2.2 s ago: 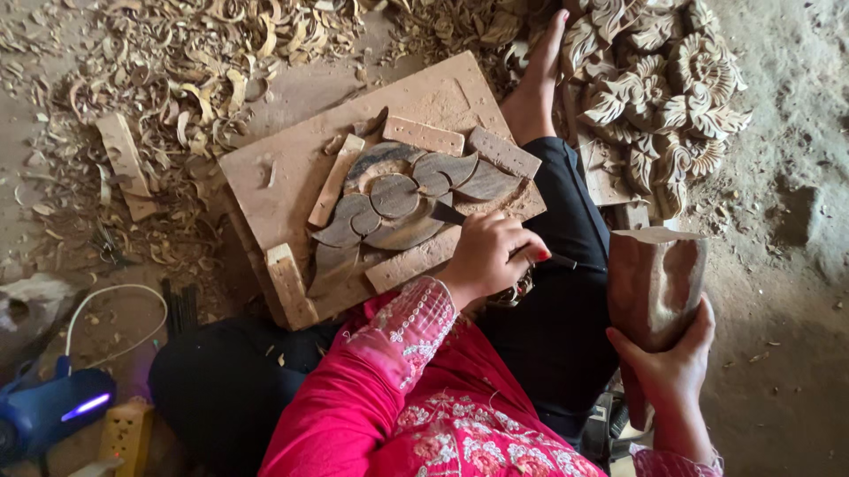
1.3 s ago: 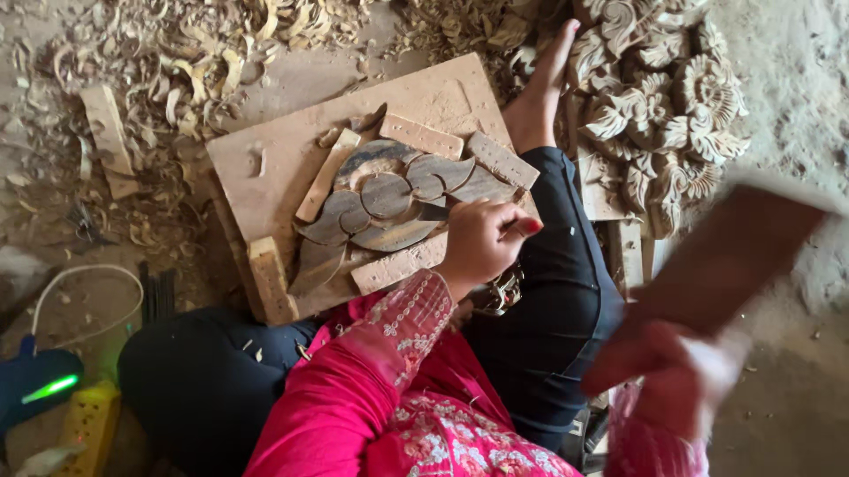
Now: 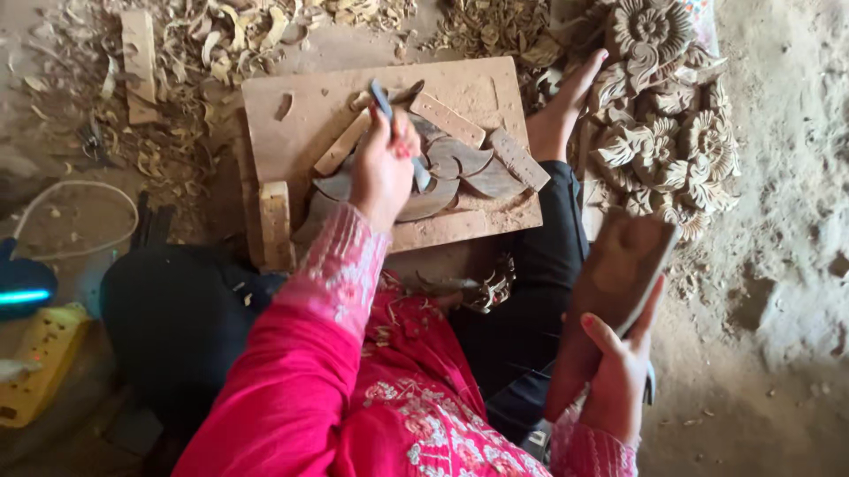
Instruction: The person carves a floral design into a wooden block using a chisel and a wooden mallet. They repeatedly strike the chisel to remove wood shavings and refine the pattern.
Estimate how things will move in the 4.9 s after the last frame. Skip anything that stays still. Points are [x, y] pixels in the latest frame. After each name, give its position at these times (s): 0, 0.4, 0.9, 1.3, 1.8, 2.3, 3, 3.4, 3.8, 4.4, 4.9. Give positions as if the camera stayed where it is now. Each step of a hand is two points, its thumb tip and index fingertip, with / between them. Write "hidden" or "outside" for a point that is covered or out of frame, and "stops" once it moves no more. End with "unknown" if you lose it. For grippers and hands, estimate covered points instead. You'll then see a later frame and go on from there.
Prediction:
metal chisel: [401, 134] [484, 249] [486, 243] [480, 239] [475, 237] [478, 239] [402, 239] [484, 284] [443, 265] [451, 258] [441, 243]
wooden mallet: [613, 305] [643, 333] [713, 377] [593, 319] [702, 394] [545, 239] [523, 227] [519, 228] [521, 221] [652, 445] [490, 322]
left hand: [415, 119]/[431, 139] [518, 282]/[502, 275] [520, 265]/[501, 260] [516, 261]/[499, 255] [508, 260]/[492, 251] [510, 237]/[483, 251] [412, 223]/[410, 240] [521, 312]/[487, 308] [480, 286]/[453, 291] [485, 247]/[456, 268] [480, 252]/[464, 264]
right hand: [586, 323]/[660, 273] [613, 351]/[698, 311] [641, 398]/[722, 354] [598, 382]/[676, 336] [598, 387]/[631, 333] [517, 268]/[578, 205] [498, 259]/[552, 198] [496, 256]/[553, 198] [500, 257]/[555, 197] [502, 371]/[562, 316] [486, 371]/[536, 334]

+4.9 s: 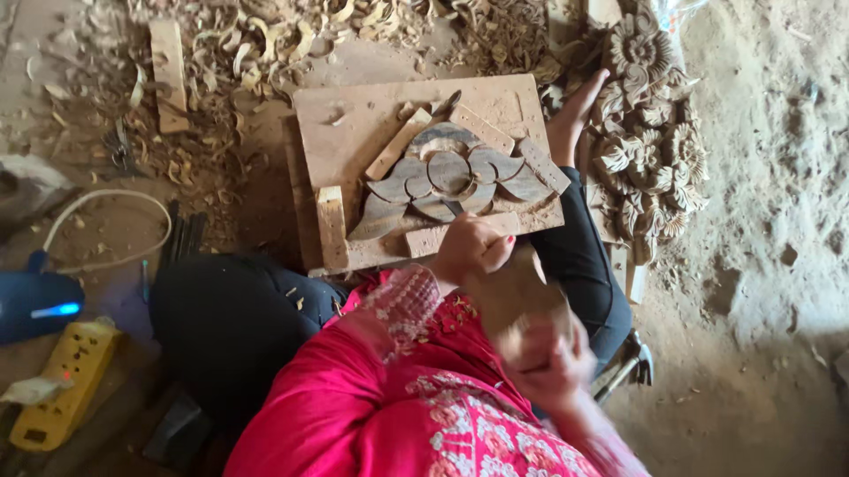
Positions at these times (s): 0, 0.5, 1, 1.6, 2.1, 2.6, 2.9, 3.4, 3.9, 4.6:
metal chisel: [475, 238] [486, 250] [473, 246] [466, 253] [468, 269] [451, 263] [451, 259] [442, 229] [425, 252] [428, 231]
wooden mallet: [524, 311] [604, 338] [554, 244] [530, 230] [526, 230] [529, 228] [531, 229] [455, 334] [441, 430] [451, 334]
left hand: [514, 245]/[496, 258] [506, 246]/[487, 256] [499, 243]/[478, 260] [488, 247]/[462, 260] [487, 277]/[467, 279] [475, 283]/[446, 286] [473, 273]/[445, 279] [462, 253]/[439, 265] [438, 254]/[424, 259] [441, 244]/[431, 248]
right hand: [522, 358]/[569, 320] [543, 376]/[585, 329] [534, 278]/[595, 222] [509, 262]/[562, 205] [508, 265]/[559, 210] [509, 264]/[561, 210] [511, 265]/[563, 211] [484, 398]/[488, 339] [476, 446]/[449, 379] [456, 393]/[437, 341]

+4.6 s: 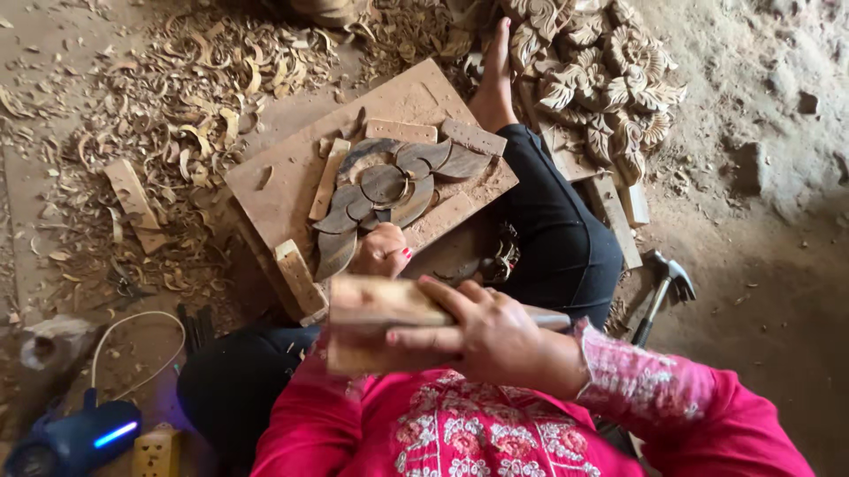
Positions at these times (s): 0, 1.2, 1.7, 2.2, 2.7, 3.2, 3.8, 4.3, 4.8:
metal chisel: [385, 241] [416, 256] [403, 244] [393, 244] [392, 242] [389, 239] [346, 167] [371, 169] [390, 204]
wooden mallet: [411, 325] [486, 229] [489, 229] [439, 356] [398, 306] [417, 285] [480, 226] [477, 225] [483, 202]
left hand: [400, 248]/[396, 254] [443, 273]/[418, 286] [421, 253]/[398, 265] [401, 244]/[392, 261] [399, 246]/[390, 261] [376, 236]/[374, 254] [365, 164]/[358, 164] [388, 177]/[380, 170] [404, 193]/[397, 191]
right hand: [440, 374]/[394, 336] [493, 275]/[503, 209] [496, 275]/[509, 209] [497, 380]/[460, 333] [472, 331]/[434, 293] [460, 327]/[410, 299] [488, 272]/[506, 203] [484, 268]/[502, 203] [494, 250]/[517, 177]

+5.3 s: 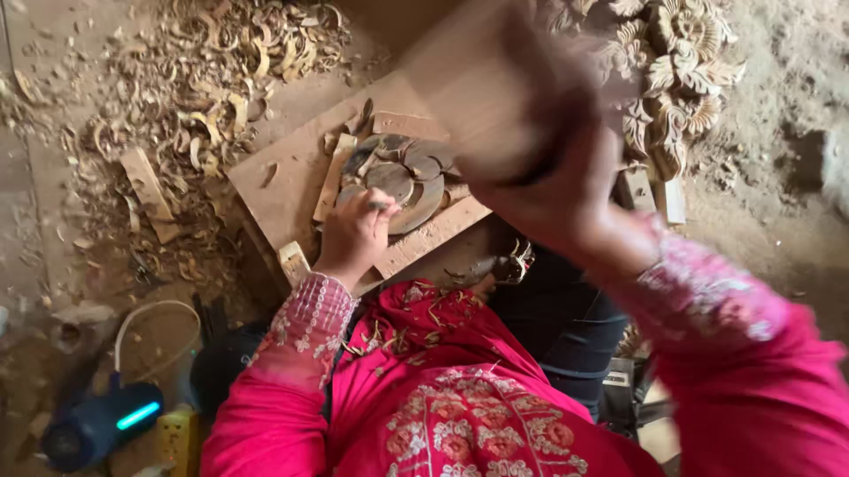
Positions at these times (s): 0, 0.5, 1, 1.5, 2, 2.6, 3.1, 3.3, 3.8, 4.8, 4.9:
metal chisel: [379, 205] [382, 263] [397, 187] [403, 156] [368, 274] [459, 234] [455, 228] [470, 249] [459, 242] [459, 250] [455, 251]
wooden mallet: [504, 99] [468, 119] [547, 103] [586, 64] [528, 182] [627, 249] [562, 265] [596, 262] [697, 344] [628, 266] [646, 298]
left hand: [398, 203]/[391, 203] [391, 251]/[396, 249] [415, 189]/[400, 189] [415, 178]/[405, 174] [399, 260]/[396, 251] [501, 254]/[496, 249] [491, 245]/[475, 239] [510, 288]/[484, 279] [490, 262]/[478, 258] [481, 256]/[468, 266] [478, 253]/[463, 265]
right hand: [460, 184]/[468, 132] [488, 199]/[533, 92] [538, 196]/[620, 87] [496, 150]/[496, 116] [534, 242]/[569, 160] [599, 311]/[688, 228] [556, 330]/[615, 261] [575, 328]/[652, 255] [550, 370]/[631, 297] [591, 342]/[687, 257] [589, 370]/[684, 285]

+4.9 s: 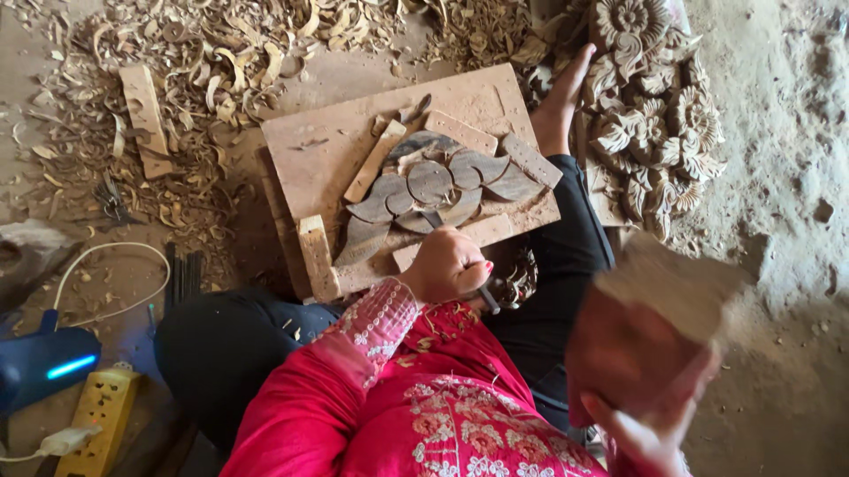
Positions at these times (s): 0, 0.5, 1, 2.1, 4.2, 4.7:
metal chisel: [462, 260] [412, 186] [473, 240] [422, 229] [485, 212] [445, 220]
wooden mallet: [646, 338] [563, 293] [632, 309] [510, 242] [567, 223] [552, 212]
left hand: [485, 267]/[465, 275] [420, 175]/[423, 199] [499, 245]/[481, 261] [438, 273]/[448, 238] outside [482, 241]/[479, 223]
right hand: [581, 396]/[682, 332] [540, 354]/[606, 290] [591, 372]/[687, 313] [500, 286]/[548, 221] [528, 268]/[573, 206] [544, 258]/[595, 190]

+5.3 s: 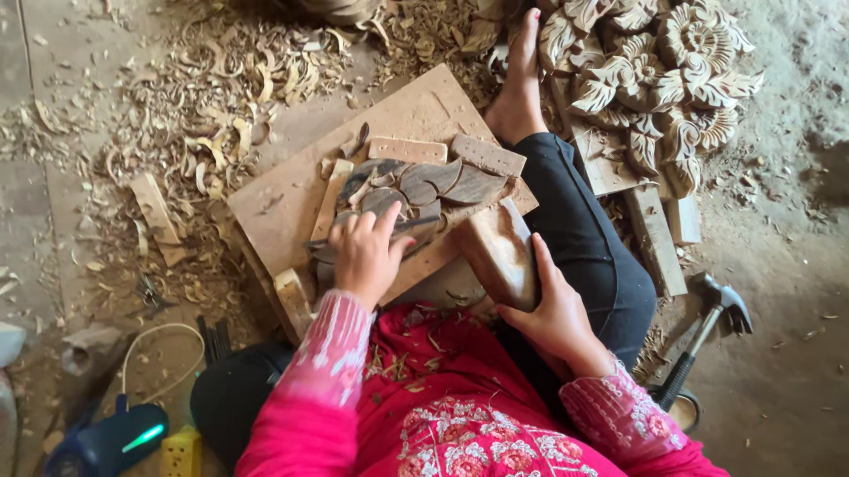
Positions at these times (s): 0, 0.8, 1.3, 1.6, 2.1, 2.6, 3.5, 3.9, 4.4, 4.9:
metal chisel: [375, 235] [339, 223] [371, 216] [386, 239] [369, 220] [343, 217] [370, 302] [374, 313] [309, 270] [335, 328]
wooden mallet: [501, 258] [481, 274] [483, 274] [484, 260] [417, 211] [462, 226] [487, 282] [487, 322] [507, 310] [433, 235]
left hand: [404, 241]/[398, 215] [341, 230]/[344, 220] [370, 228]/[363, 226] [387, 240]/[377, 235] [371, 227]/[367, 224] [356, 234]/[352, 234] [361, 298]/[361, 293] [373, 302]/[363, 299] [304, 248]/[292, 247] [312, 319]/[309, 313]
right hand: [500, 310]/[540, 232] [477, 322]/[518, 245] [478, 324]/[518, 247] [485, 323]/[535, 226] [449, 299]/[458, 162] [483, 309]/[510, 189] [493, 355]/[533, 246] [502, 399]/[541, 293] [508, 369]/[553, 282] [450, 288]/[472, 200]

